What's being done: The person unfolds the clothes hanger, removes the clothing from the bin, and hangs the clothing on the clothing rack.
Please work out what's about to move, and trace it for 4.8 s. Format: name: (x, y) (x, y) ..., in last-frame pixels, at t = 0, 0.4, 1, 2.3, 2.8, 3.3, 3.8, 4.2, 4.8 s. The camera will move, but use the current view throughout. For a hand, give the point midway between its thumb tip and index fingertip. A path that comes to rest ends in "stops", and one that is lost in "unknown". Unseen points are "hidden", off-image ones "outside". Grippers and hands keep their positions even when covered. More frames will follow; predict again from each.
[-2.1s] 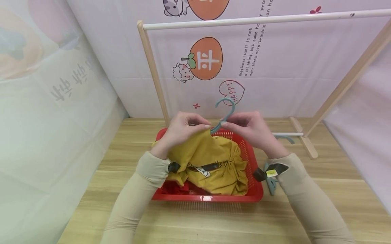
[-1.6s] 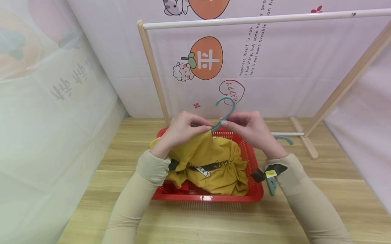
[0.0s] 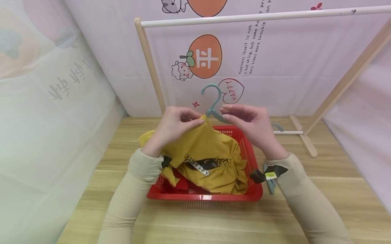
teal folding clothes hanger: (211, 111) (206, 108) (194, 105) (187, 116) (188, 117) (195, 116) (203, 116) (196, 112) (202, 112)
left hand: (208, 120) (203, 117) (192, 116) (183, 125) (185, 126) (190, 125) (198, 125) (192, 122) (198, 123)
right hand: (227, 115) (216, 130) (235, 140) (259, 132) (259, 131) (250, 123) (229, 124) (238, 119) (231, 118)

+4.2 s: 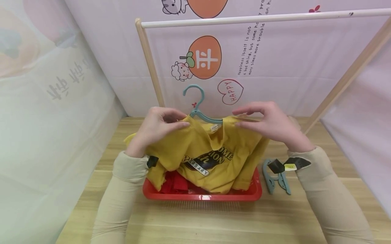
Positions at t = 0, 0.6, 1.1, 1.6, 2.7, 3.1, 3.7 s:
yellow printed T-shirt: (205, 155) (206, 155) (208, 152) (212, 137) (214, 141) (214, 134) (215, 139)
teal folding clothes hanger: (196, 112) (202, 113) (200, 108) (232, 78) (223, 82) (206, 70) (220, 75)
left hand: (192, 122) (198, 123) (196, 118) (157, 101) (175, 107) (160, 101) (174, 100)
right hand: (238, 120) (230, 119) (230, 123) (259, 101) (264, 103) (296, 107) (289, 105)

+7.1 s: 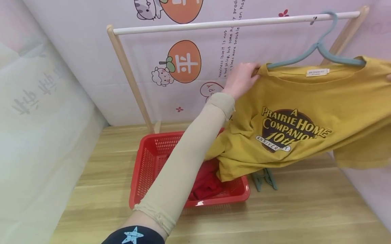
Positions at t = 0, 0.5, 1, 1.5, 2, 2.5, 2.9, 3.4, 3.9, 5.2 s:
yellow printed T-shirt: (296, 119) (284, 115) (279, 113) (279, 113) (279, 113) (279, 113) (275, 111) (275, 110) (275, 112) (290, 106)
teal folding clothes hanger: (318, 45) (310, 46) stops
left hand: (266, 71) (262, 81) (242, 77) (201, 103) (179, 125) (161, 155) (150, 182) (149, 181) unknown

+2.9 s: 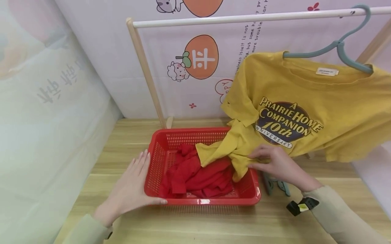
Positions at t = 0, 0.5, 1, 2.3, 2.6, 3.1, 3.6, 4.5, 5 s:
yellow printed T-shirt: (295, 114) (295, 113) (295, 115) (310, 108) (311, 109) (310, 108) (309, 101) (309, 106) (309, 107)
right hand: (252, 163) (253, 162) (259, 148) (319, 156) (304, 140) (285, 142) (301, 113) (316, 137) (315, 141)

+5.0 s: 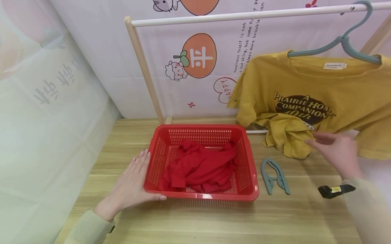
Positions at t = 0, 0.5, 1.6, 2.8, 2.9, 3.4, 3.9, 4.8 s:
teal folding clothes hanger: (274, 174) (274, 174) (270, 177) (260, 135) (254, 132) (228, 129) (217, 129) (207, 129)
right hand: (314, 138) (296, 156) (281, 177) (269, 137) (264, 134) (238, 131) (227, 130) (218, 130)

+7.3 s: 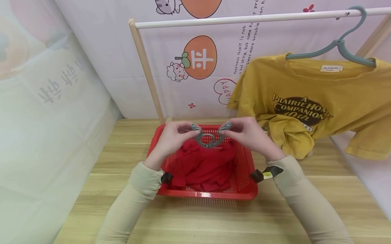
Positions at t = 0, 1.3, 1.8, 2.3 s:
teal folding clothes hanger: (209, 142) (211, 123) (215, 112) (211, 106)
left hand: (203, 131) (181, 124) (187, 127) (186, 126)
right hand: (224, 133) (247, 117) (251, 111) (248, 110)

